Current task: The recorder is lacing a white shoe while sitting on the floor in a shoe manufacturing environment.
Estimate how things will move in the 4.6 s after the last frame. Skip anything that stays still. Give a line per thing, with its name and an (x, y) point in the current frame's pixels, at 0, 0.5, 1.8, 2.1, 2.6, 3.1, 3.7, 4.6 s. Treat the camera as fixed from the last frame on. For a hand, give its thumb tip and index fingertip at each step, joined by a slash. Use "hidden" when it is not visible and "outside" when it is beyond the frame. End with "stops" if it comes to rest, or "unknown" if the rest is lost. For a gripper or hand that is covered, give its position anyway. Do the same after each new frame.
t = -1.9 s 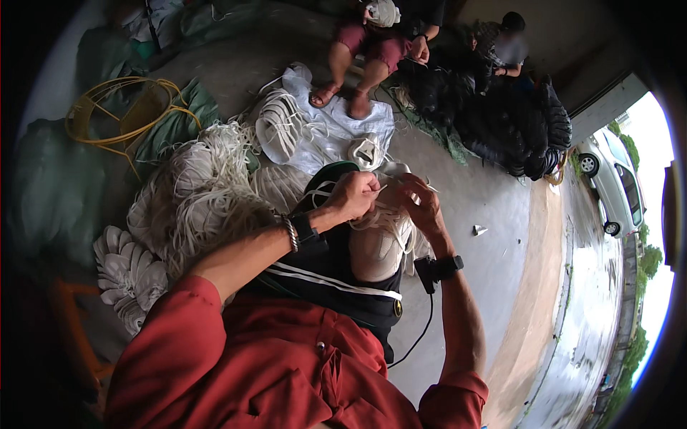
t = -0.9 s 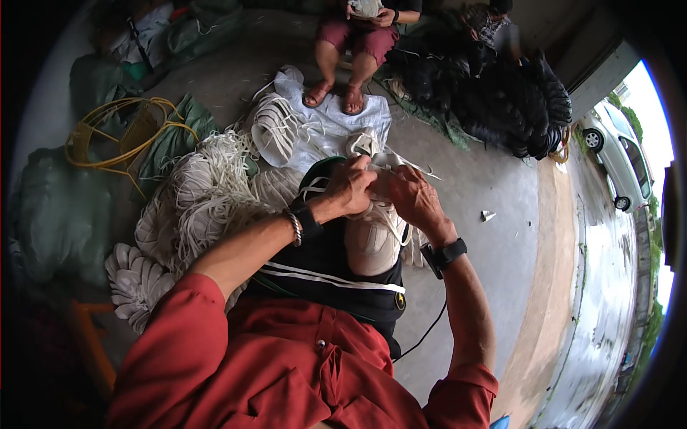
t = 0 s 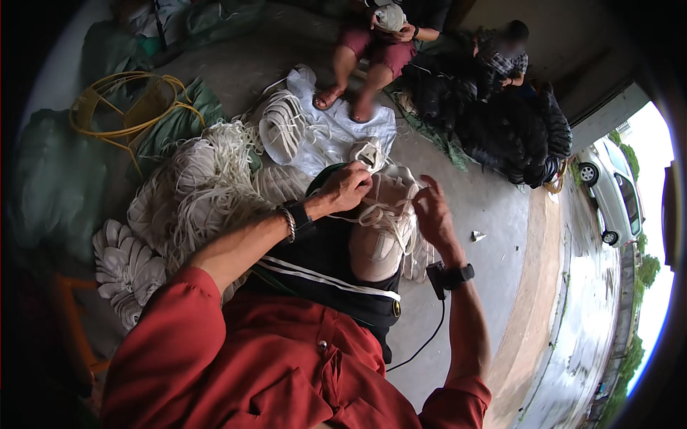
left hand: (367, 189)/(367, 186) (321, 179)/(321, 176) (367, 206)/(368, 203) (367, 210)/(367, 206) (384, 201)/(380, 194) (377, 198)/(373, 196) (380, 203)/(374, 198) (373, 201)/(368, 198)
right hand: (418, 200)/(418, 194) (509, 226)/(507, 229) (404, 213)/(405, 205) (420, 213)/(422, 209) (406, 209)/(400, 200) (399, 202)/(404, 200) (397, 207)/(406, 208) (402, 206)/(404, 211)

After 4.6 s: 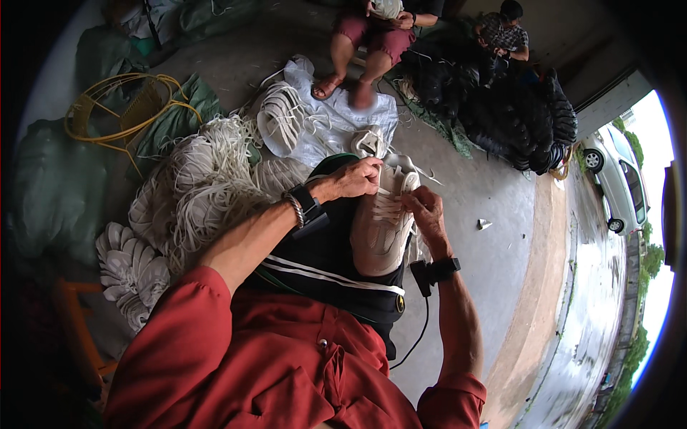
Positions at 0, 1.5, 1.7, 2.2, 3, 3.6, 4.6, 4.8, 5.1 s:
flat white shoelace: (389, 201) (391, 203) (388, 202) (384, 205) (385, 205) (387, 202) (389, 199) (378, 194) (370, 195)
left hand: (374, 192)/(369, 189) (375, 187)/(370, 185) (378, 191)/(376, 186) (374, 197)/(374, 190) (375, 195)/(370, 191) (378, 194)/(373, 190) (338, 163)/(351, 174) (278, 153)/(280, 158) (186, 182)/(185, 185)
right hand: (405, 196)/(407, 201) (433, 224)/(433, 222) (406, 205)/(406, 197) (402, 201)/(403, 199) (400, 200)/(401, 202) (403, 195)/(405, 196) (518, 285)/(514, 285) (461, 238)/(456, 238) (412, 204)/(408, 211)

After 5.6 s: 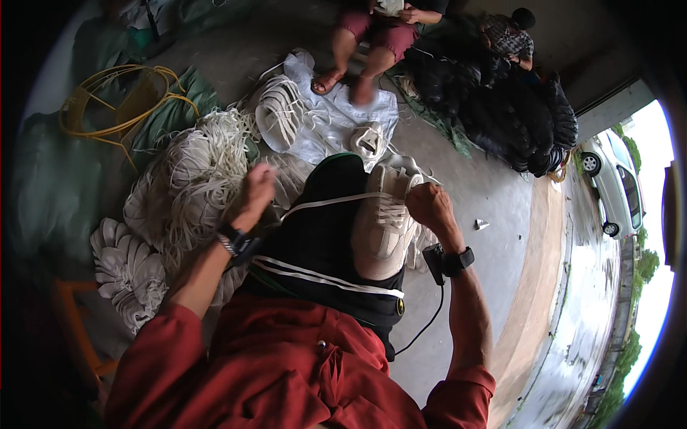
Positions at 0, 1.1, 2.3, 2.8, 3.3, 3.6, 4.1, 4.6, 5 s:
flat white shoelace: (379, 197) (367, 204) (383, 216) (386, 217) (364, 195) (378, 194) (390, 196) (386, 195) (399, 198)
left hand: (271, 174)/(271, 176) (361, 198)/(360, 199) (424, 296)/(420, 294) (415, 207)/(409, 197) (287, 167)/(285, 171) (311, 139)/(312, 143) (270, 140)/(274, 142) (189, 143)/(194, 143) (256, 133)/(256, 132)
right hand: (412, 195)/(418, 202) (374, 192)/(372, 186) (416, 200)/(403, 183) (418, 199)/(414, 193) (398, 193)/(393, 184) (399, 185)/(392, 187) (498, 181)/(495, 183) (497, 181)/(495, 182) (559, 233)/(556, 231)

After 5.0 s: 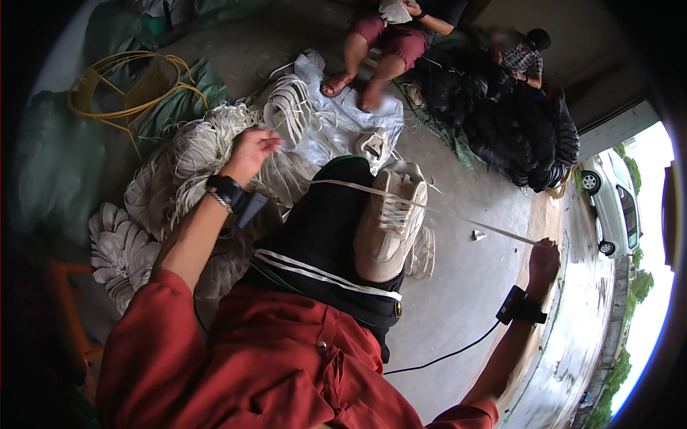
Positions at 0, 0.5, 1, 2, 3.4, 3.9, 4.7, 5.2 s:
left hand: (267, 128)/(267, 128) (377, 191)/(372, 201) (372, 194)/(370, 203) (376, 184)/(374, 184) (427, 271)/(428, 268) (393, 192)/(394, 187) (345, 140)/(348, 145) (257, 137)/(261, 141)
right hand: (555, 245)/(552, 244) (512, 296)/(510, 299) (484, 265)/(481, 265) (417, 199)/(422, 190) (415, 205)/(418, 199) (417, 203)/(421, 200) (489, 184)/(482, 186) (475, 176)/(470, 178)

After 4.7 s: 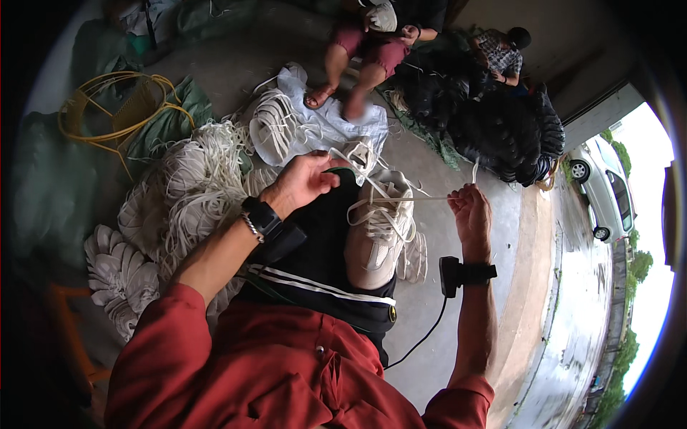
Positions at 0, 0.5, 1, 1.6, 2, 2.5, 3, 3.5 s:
left hand: (328, 154)/(331, 158) (244, 155)/(247, 159) (362, 181)/(365, 186) (362, 195)/(358, 200) (367, 195)/(367, 194) (365, 191)/(361, 189) (361, 190)/(370, 187) (361, 191)/(364, 190)
right hand: (473, 185)/(466, 187) (459, 179)/(454, 180) (499, 216)/(496, 214) (460, 211)/(457, 214) (419, 208)/(416, 209) (410, 208)/(409, 213) (407, 202)/(405, 193) (401, 206)/(405, 203)

